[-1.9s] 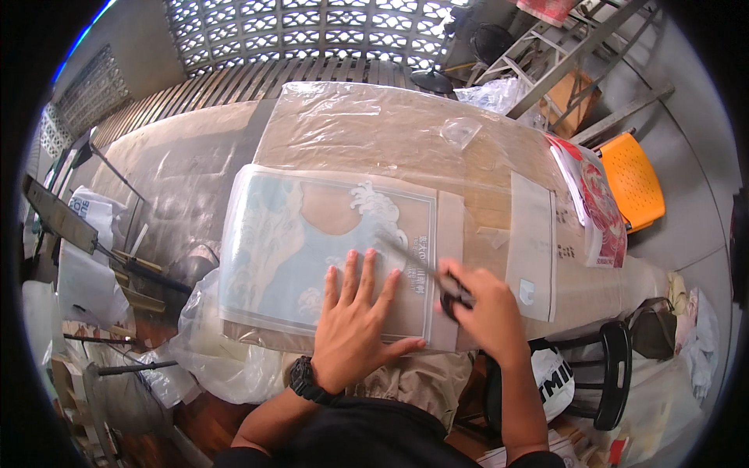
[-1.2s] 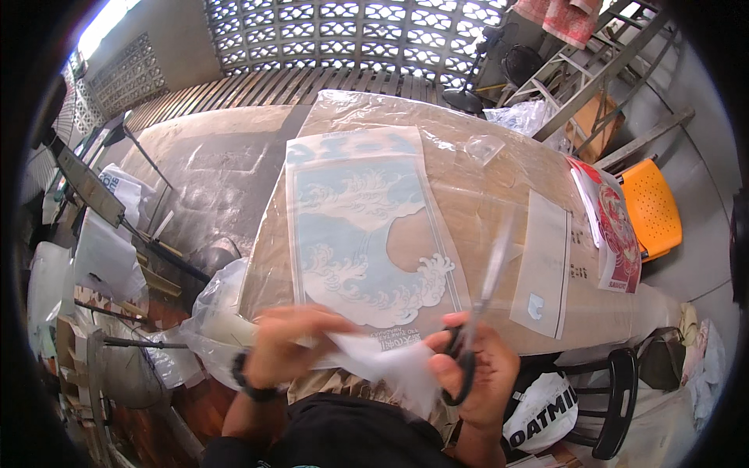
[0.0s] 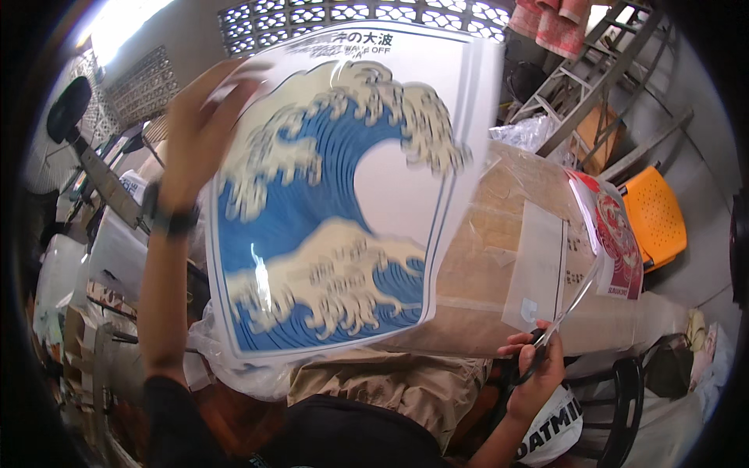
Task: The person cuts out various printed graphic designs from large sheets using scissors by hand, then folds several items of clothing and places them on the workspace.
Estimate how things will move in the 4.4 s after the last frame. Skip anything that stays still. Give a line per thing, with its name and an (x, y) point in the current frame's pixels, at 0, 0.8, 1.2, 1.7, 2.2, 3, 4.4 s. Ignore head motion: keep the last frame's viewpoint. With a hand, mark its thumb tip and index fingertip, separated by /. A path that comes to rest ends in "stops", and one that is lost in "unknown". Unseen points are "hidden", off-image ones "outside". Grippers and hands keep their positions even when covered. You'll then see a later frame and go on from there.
translucent transfer sheet with blue wave print: (328, 216) (313, 226) (312, 233) (311, 234) (311, 234) (311, 235) hidden
black-handled scissors: (552, 328) (404, 375) (391, 371) (386, 376) (388, 374) (389, 370) (387, 322)
left hand: (252, 83)/(260, 66) (351, 350)/(355, 302) (336, 343)/(341, 304) (368, 323)/(350, 273) unknown
right hand: (524, 343)/(540, 319) (385, 425)/(391, 389) (383, 409)/(377, 389) (366, 403)/(374, 391) (368, 403)/(377, 391) (371, 399)/(394, 365) (371, 341)/(391, 318)

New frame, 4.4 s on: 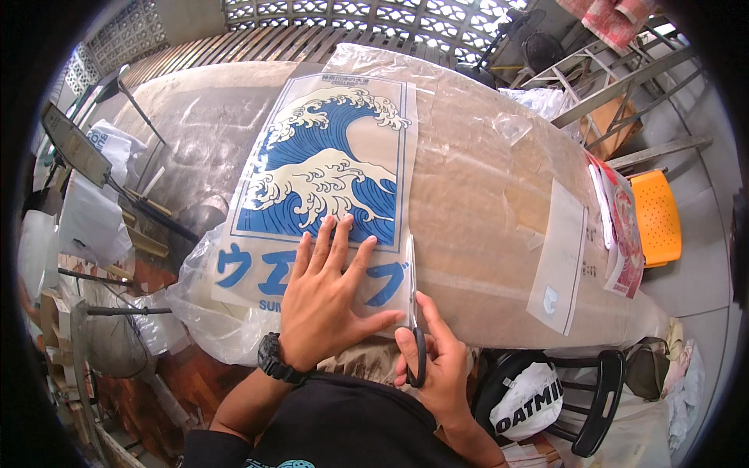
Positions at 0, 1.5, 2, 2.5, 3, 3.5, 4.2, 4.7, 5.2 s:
translucent transfer sheet with blue wave print: hidden (326, 191) (326, 191) (326, 191) (326, 191) (322, 192) (314, 281) (312, 284) (303, 301)
black-handled scissors: (413, 307) (489, 333) (535, 336) (483, 322) (481, 324) (423, 338) (401, 354) stops
right hand: (398, 332)/(414, 298) (478, 368)/(485, 326) (530, 357)/(536, 313) (463, 348)/(483, 312) (460, 357)/(476, 315) (423, 369)/(403, 351) (387, 374)/(380, 349) (380, 370)/(379, 351) (378, 370)/(403, 322)

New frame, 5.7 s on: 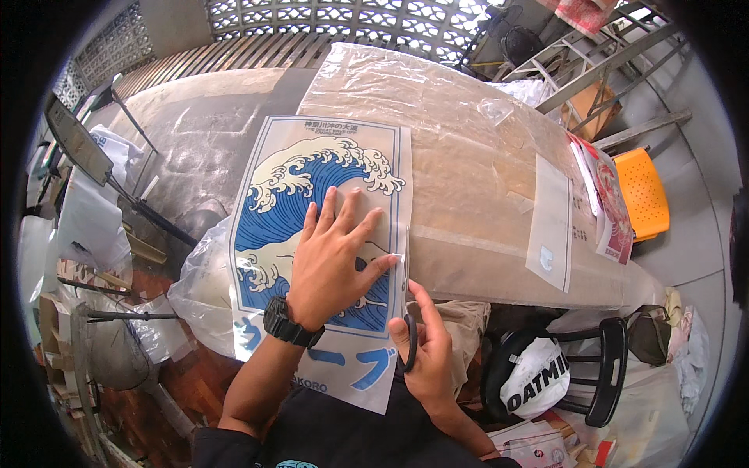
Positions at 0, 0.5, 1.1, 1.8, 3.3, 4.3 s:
translucent transfer sheet with blue wave print: (318, 257) (316, 253) (317, 251) (319, 245) (308, 218) (352, 197)
black-handled scissors: (406, 302) (405, 284) (406, 255) (407, 236) (394, 178) (540, 274)
thin clear film offcut: hidden hidden hidden hidden (401, 161) (488, 266)
left hand: (390, 256)/(376, 210) (388, 265)/(373, 215) (388, 267)/(373, 216) (388, 268)/(374, 219) (388, 268)/(369, 218) (437, 262)/(443, 206)
right hand: (390, 321)/(411, 284) (393, 307)/(409, 273) (397, 269)/(408, 248) (396, 247)/(409, 232) (409, 204)/(412, 163) (494, 290)/(511, 271)

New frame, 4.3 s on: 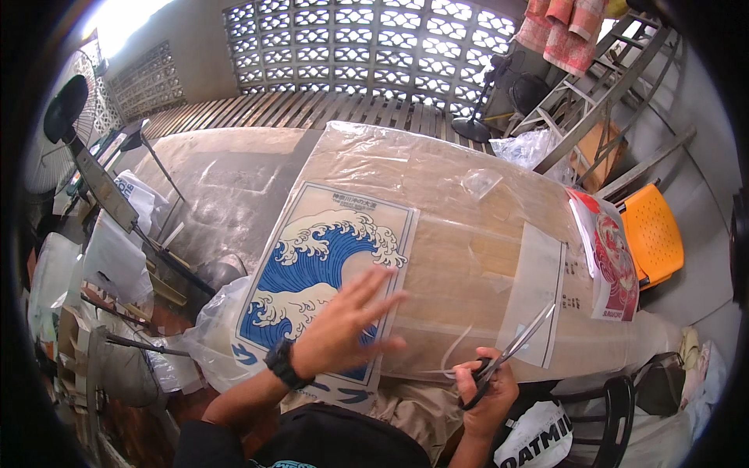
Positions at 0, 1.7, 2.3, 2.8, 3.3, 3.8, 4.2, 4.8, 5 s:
translucent transfer sheet with blue wave print: (322, 287) (313, 307) (287, 242) (355, 233) stops
black-handled scissors: (506, 355) (455, 296) stops
beige T-shirt: hidden hidden hidden outside outside outside (614, 394) (336, 278) (334, 275)
left hand: (399, 344)/(404, 295) (245, 340)/(239, 328) (242, 242)/(241, 215) (358, 264)/(352, 233) (391, 280)/(388, 252) (375, 282)/(370, 255) (499, 363)/(509, 316) (281, 260)/(322, 258) (268, 266)/(315, 264)
right hand: (458, 370)/(478, 351) (422, 357)/(420, 356) (437, 404)/(432, 396) (551, 451)/(549, 450) outside unknown

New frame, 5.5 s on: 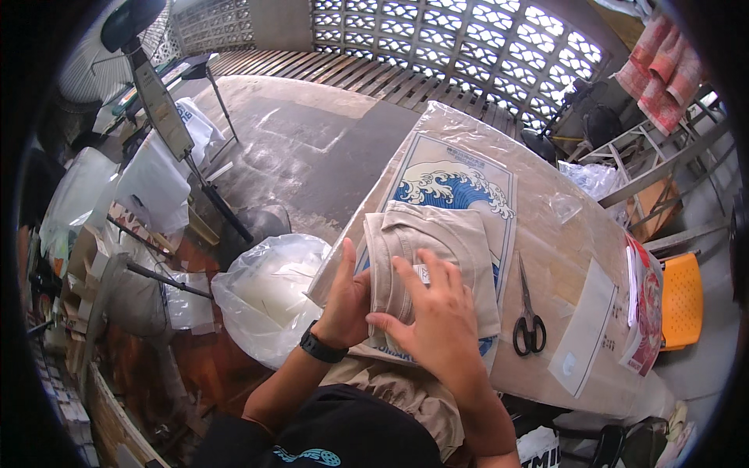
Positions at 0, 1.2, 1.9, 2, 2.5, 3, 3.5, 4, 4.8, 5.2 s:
beige T-shirt: (431, 271) (432, 268) (432, 269) (434, 267) (487, 259) (480, 272) (470, 271) (448, 249) (363, 256) (361, 264)
left hand: (340, 237)/(410, 254) (354, 241)/(415, 251) (349, 232)/(418, 247) (345, 233)/(421, 247) (396, 275)/(396, 254) (375, 261)/(375, 228) (365, 264)/(355, 213) (284, 223)/(311, 194) (287, 235)/(315, 200) (265, 253)/(306, 219)
right hand: (372, 318)/(404, 262) (399, 329)/(400, 270) (389, 302)/(414, 259) (394, 302)/(412, 262) (579, 239)/(572, 238) (543, 277)/(557, 273) (555, 263)/(562, 258) (286, 187)/(303, 155) (318, 265)/(330, 261) (282, 188)/(291, 177)

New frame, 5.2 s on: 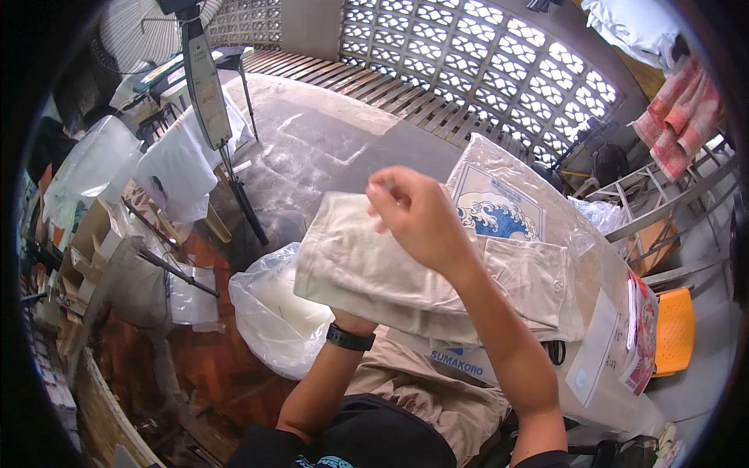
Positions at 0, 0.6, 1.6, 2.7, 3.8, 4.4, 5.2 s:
beige T-shirt: (427, 278) (433, 271) (405, 283) (459, 285) (455, 284) (525, 289) (523, 290)
left hand: (320, 258)/(368, 229) (288, 267)/(333, 239) (241, 267)/(232, 228) (357, 258)/(361, 251) (336, 271)/(341, 259) (507, 237)/(504, 227) (519, 326)/(533, 284)
right hand: (370, 195)/(373, 185) (457, 307)/(457, 289) (485, 299)/(507, 275) (490, 259)/(496, 259) (461, 315)/(479, 277) (580, 345)/(573, 343) (540, 281)/(555, 284)

